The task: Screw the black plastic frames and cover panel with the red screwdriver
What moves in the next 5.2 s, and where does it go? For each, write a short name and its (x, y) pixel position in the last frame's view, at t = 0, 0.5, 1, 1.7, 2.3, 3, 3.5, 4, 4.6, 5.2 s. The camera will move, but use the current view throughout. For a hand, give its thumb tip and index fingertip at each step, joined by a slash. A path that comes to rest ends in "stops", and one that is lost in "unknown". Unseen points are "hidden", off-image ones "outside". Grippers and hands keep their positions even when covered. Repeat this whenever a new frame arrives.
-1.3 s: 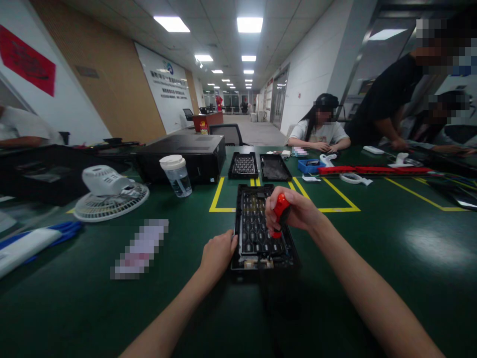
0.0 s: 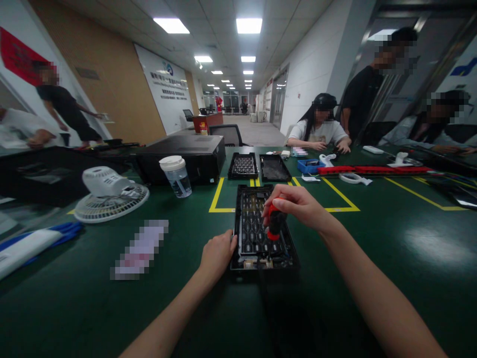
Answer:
right hand: (273, 203)/(271, 208) (269, 200)/(275, 206) (265, 202)/(283, 208) (264, 197)/(288, 206) (266, 195)/(261, 202) (267, 201)/(264, 207) (282, 192)/(274, 206) (290, 199)/(273, 206) (288, 205)/(270, 208) (285, 208)/(269, 205)

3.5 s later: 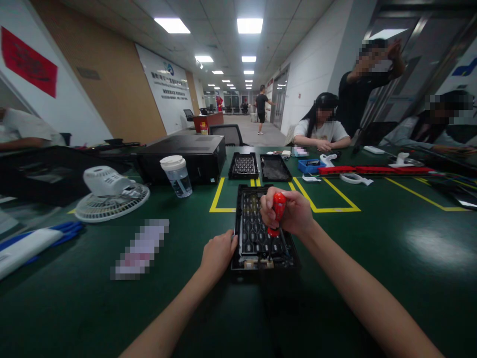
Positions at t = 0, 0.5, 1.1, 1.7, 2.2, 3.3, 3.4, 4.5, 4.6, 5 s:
right hand: (283, 192)/(275, 206) (291, 199)/(275, 206) (289, 205)/(271, 208) (287, 208)/(270, 205) (283, 210)/(270, 202) (270, 212)/(280, 202) (268, 213)/(280, 202) (263, 200)/(283, 202) stops

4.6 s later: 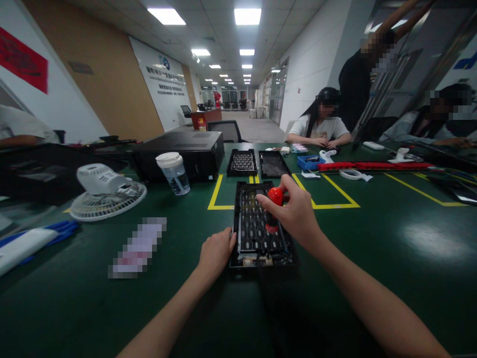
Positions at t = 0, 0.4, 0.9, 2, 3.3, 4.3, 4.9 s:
right hand: (261, 196)/(282, 199) (261, 195)/(282, 201) (261, 196)/(280, 200) (283, 187)/(275, 205) (269, 192)/(268, 209) (270, 192)/(265, 206) (271, 187)/(266, 201)

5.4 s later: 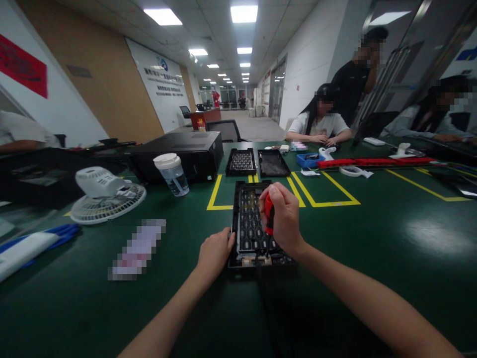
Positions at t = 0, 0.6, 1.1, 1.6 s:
right hand: (271, 186)/(265, 201) (276, 186)/(268, 199) (276, 189)/(268, 199) (287, 184)/(272, 194)

